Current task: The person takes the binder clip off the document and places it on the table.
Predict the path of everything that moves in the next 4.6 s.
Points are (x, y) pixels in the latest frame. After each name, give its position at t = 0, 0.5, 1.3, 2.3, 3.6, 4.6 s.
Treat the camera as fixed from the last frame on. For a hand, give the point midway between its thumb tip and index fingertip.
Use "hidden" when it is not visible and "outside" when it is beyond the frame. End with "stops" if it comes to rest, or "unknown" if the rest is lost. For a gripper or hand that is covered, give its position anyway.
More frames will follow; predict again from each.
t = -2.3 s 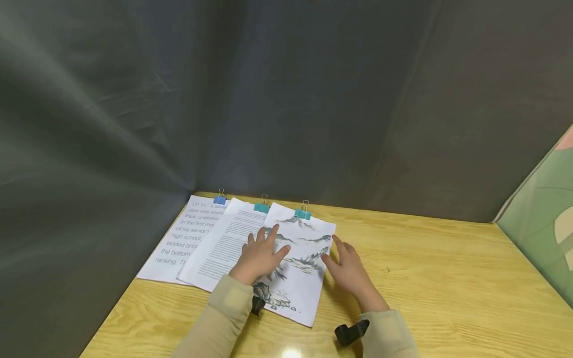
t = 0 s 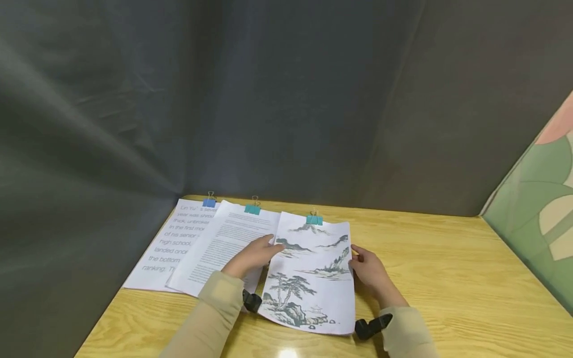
paper stack with landscape painting: (310, 271) (331, 277) (344, 286) (356, 287) (361, 287) (368, 286)
teal binder clip: (314, 220) (328, 224) (341, 230) (351, 229) (359, 227) (364, 225)
left hand: (285, 239) (305, 248) (318, 238) (324, 228) (334, 229) (333, 230)
right hand: (357, 253) (376, 259) (391, 270) (397, 256) (366, 212) (370, 213)

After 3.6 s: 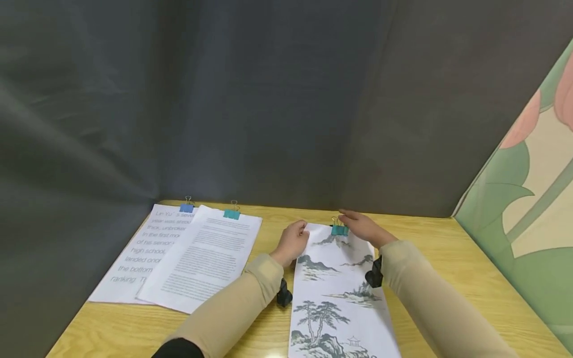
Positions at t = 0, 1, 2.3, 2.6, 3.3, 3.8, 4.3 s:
paper stack with landscape painting: (340, 290) (347, 289) (349, 285) (354, 286) (371, 289) (384, 287) (388, 285)
teal binder clip: (339, 230) (344, 227) (347, 209) (376, 218) (423, 242) (438, 253) (440, 257)
left hand: (314, 232) (313, 233) (311, 232) (314, 232) (334, 231) (344, 231) (349, 230)
right hand: (346, 215) (350, 216) (360, 197) (385, 204) (431, 227) (447, 236) (448, 240)

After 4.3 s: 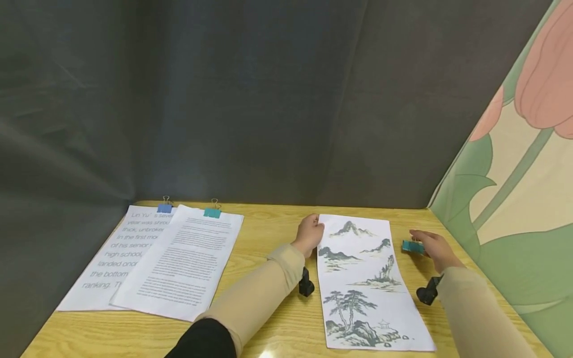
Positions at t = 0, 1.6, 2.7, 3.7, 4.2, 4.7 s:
left hand: (329, 224) (315, 221) (259, 203) (224, 212) (211, 214) (190, 221)
right hand: (420, 231) (421, 227) (346, 205) (294, 222) (277, 227) (263, 233)

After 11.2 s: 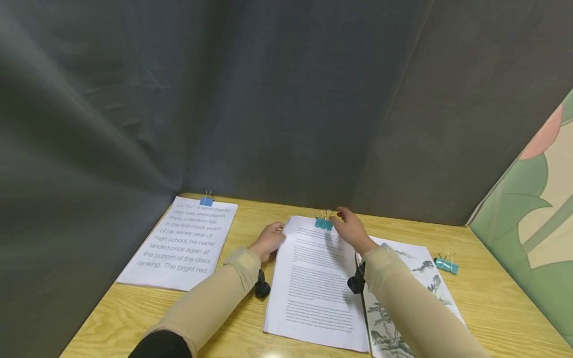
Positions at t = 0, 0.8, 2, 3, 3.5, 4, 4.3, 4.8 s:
teal binder clip: (323, 224) (323, 223) (323, 224) (323, 224) (323, 224) (326, 217) (327, 214) (329, 211)

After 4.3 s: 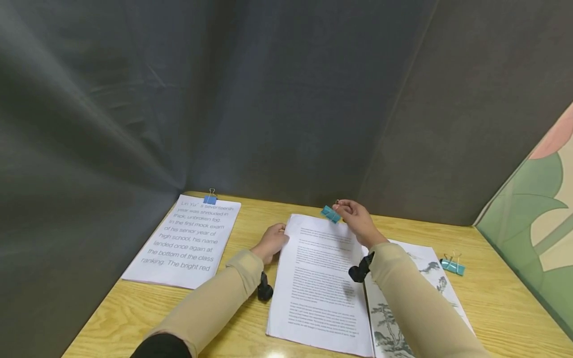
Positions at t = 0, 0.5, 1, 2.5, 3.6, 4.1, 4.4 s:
left hand: (297, 235) (296, 235) (295, 236) (293, 235) (281, 230) (260, 217) (248, 213)
right hand: (342, 206) (345, 202) (347, 200) (343, 212) (342, 214) (333, 210) (316, 211)

